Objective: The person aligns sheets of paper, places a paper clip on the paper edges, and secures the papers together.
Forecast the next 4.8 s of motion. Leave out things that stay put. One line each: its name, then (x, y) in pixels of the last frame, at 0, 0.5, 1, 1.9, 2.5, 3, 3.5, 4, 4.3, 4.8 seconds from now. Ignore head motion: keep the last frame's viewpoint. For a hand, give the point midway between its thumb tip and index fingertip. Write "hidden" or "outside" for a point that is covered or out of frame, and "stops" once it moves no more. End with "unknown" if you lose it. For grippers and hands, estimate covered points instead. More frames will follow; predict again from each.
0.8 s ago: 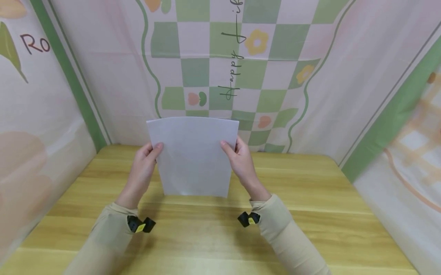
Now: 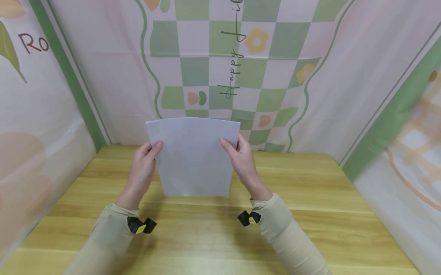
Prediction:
left hand: (171, 141) (170, 136) (170, 135) (171, 133) (170, 132) (172, 138) (174, 146) (176, 153) stops
right hand: (231, 136) (232, 134) (232, 133) (234, 131) (233, 129) (233, 135) (233, 141) (232, 149) (232, 147) (230, 152)

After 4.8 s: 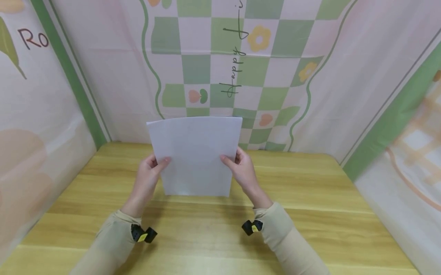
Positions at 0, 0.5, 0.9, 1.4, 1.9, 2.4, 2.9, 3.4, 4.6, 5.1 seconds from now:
left hand: (179, 154) (180, 160) (179, 162) (179, 162) (178, 165) (179, 172) (178, 173) (177, 166) (172, 140) (170, 133)
right hand: (232, 151) (231, 157) (231, 158) (231, 159) (232, 163) (231, 171) (230, 170) (230, 168) stops

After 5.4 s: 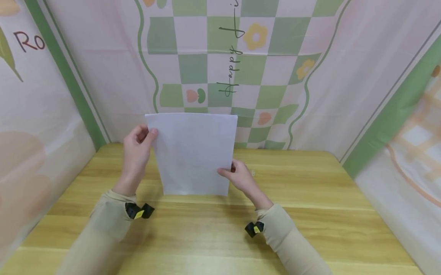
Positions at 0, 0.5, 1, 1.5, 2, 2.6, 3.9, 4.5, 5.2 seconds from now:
left hand: (165, 129) (161, 122) (162, 121) (159, 121) (159, 121) (160, 122) stops
right hand: (228, 165) (229, 166) (230, 165) (234, 168) (238, 169) (247, 169) (262, 171) (264, 173) (266, 175)

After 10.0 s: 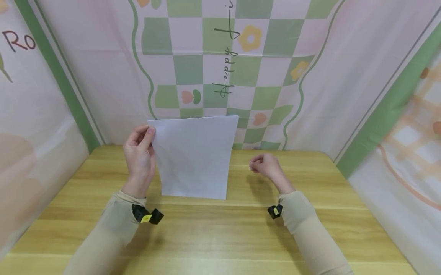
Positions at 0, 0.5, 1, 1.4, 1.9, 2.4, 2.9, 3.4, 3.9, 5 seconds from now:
small paper clip: (250, 167) (249, 164) (248, 162) (247, 160) (246, 158) (243, 156) (237, 153) (233, 150) (229, 146) (221, 139)
right hand: (260, 163) (259, 160) (257, 158) (256, 157) (255, 154) (252, 152) (247, 150) (243, 147) (238, 144) (231, 137)

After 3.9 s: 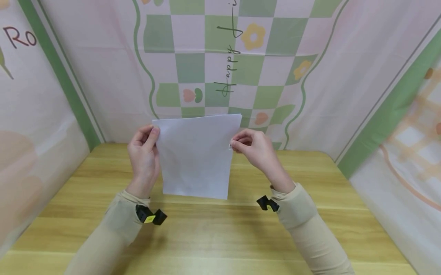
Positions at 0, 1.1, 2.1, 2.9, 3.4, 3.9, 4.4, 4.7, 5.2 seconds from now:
small paper clip: (231, 145) (223, 138) (213, 128) (202, 121) (197, 119) (194, 116) (191, 115) (189, 116) (186, 117)
left hand: (165, 126) (169, 128) (169, 129) (171, 130) (172, 130) (173, 130) (174, 131) stops
right hand: (240, 143) (233, 136) (223, 126) (212, 120) (207, 116) (204, 113) (202, 112) (199, 112) (196, 114)

